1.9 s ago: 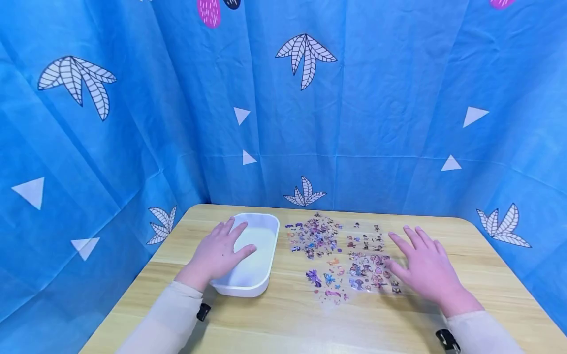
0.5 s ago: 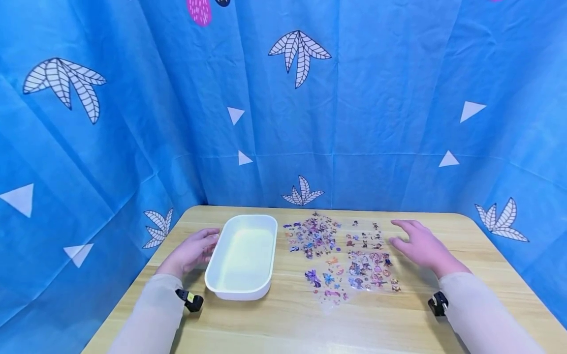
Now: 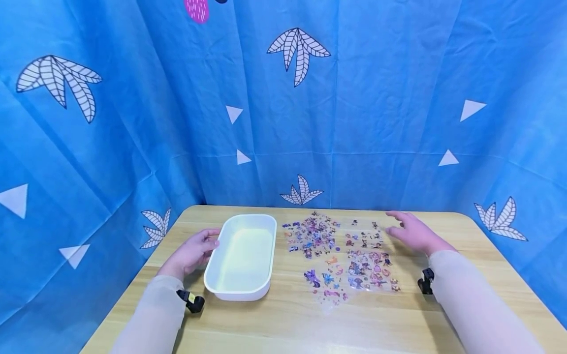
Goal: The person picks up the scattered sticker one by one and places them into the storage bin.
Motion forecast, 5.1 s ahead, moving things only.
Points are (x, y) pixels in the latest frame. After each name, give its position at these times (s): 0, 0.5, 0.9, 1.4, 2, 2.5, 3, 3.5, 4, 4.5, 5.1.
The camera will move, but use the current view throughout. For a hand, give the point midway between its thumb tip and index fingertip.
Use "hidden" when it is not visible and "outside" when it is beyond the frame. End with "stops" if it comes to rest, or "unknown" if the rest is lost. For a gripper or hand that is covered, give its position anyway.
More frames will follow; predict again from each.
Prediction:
clear sticker sheet with a few small cartoon pups: (363, 235) (363, 235) (363, 235) (363, 234) (362, 233) (362, 230) (364, 231) (367, 224) (368, 221) (366, 221) (354, 224)
right hand: (383, 220) (378, 220) (376, 220) (373, 224) (373, 226) (378, 230) (378, 226) (384, 221) (386, 220) (383, 218) (371, 221)

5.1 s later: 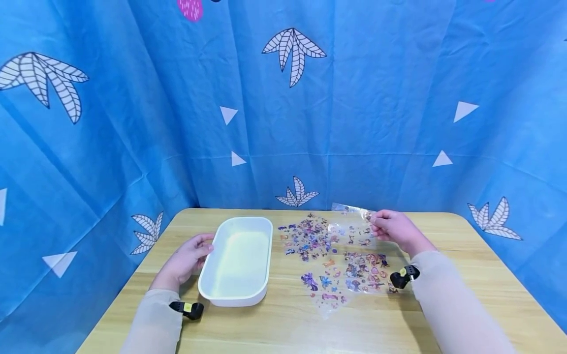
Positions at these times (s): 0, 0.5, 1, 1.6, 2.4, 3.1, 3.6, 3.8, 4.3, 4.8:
clear sticker sheet with a few small cartoon pups: (352, 226) (330, 232) (313, 238) (289, 241) (262, 248) (254, 253) (256, 263) (241, 273) stops
right hand: (368, 223) (349, 227) (330, 227) (302, 230) (280, 235) (272, 240) (271, 243) (271, 243) (275, 240) (280, 238)

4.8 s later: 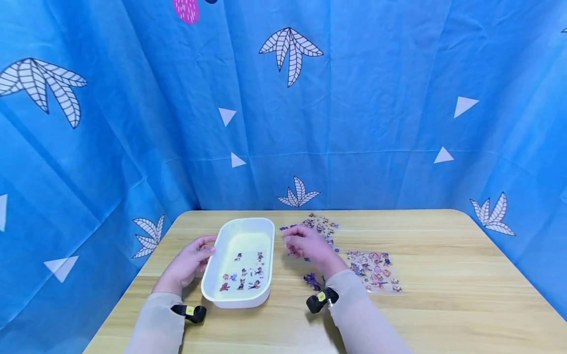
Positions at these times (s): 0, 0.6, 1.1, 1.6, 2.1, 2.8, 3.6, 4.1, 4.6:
right hand: (281, 238) (290, 234) (303, 231) (329, 228) (358, 231) (380, 244) (379, 258) (380, 258) (386, 258)

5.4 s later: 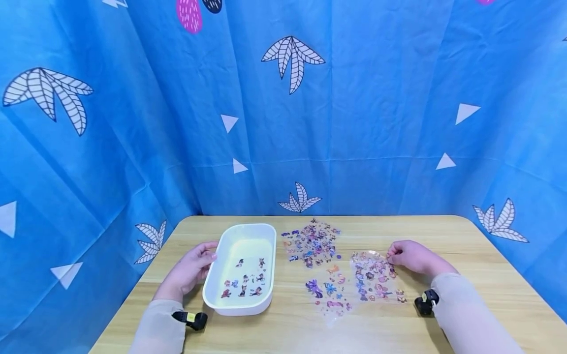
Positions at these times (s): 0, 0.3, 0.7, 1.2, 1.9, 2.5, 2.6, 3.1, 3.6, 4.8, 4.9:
clear sticker sheet with many pastel cartoon figures: (375, 274) (375, 274) (375, 274) (375, 267) (373, 264) (368, 259) (366, 259) (356, 259) (342, 256) (308, 252) (307, 252)
right hand: (388, 262) (388, 259) (388, 258) (390, 256) (386, 249) (381, 244) (379, 244) (368, 242) (355, 240) (322, 236) (321, 236)

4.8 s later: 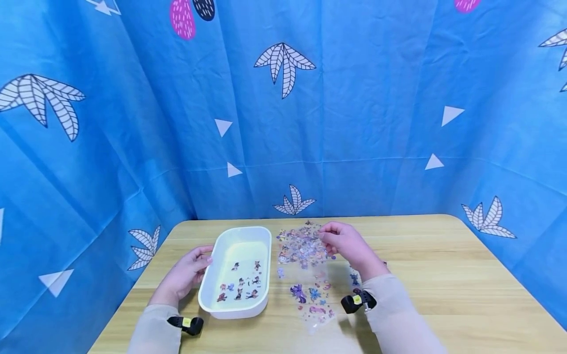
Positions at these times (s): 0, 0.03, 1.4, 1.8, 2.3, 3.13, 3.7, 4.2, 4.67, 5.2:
clear sticker sheet with many pastel cartoon figures: (303, 253) (302, 253) (261, 260) (250, 262) (247, 260) (246, 277) (241, 282) stops
right hand: (316, 236) (315, 236) (280, 246) (269, 249) (265, 244) (262, 250) (274, 243) (290, 239) (307, 241) (339, 240)

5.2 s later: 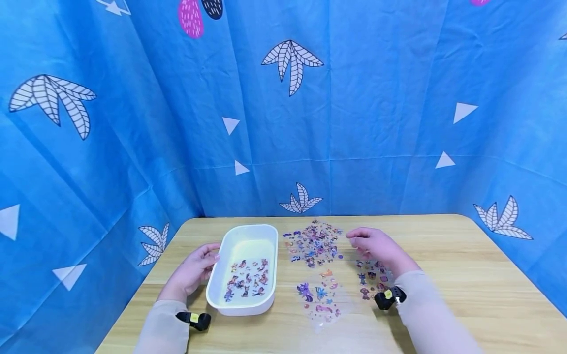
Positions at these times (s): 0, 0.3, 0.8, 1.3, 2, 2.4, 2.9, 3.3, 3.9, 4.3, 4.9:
clear sticker sheet with large pink and blue pups: (377, 279) (377, 279) (377, 279) (377, 279) (385, 284) (383, 284) (380, 281) (384, 283) (369, 273) (361, 263) (348, 260)
right hand: (346, 239) (361, 243) (375, 245) (387, 256) (391, 264) (391, 266) (392, 265) (390, 262) (385, 254) (379, 245) (364, 241)

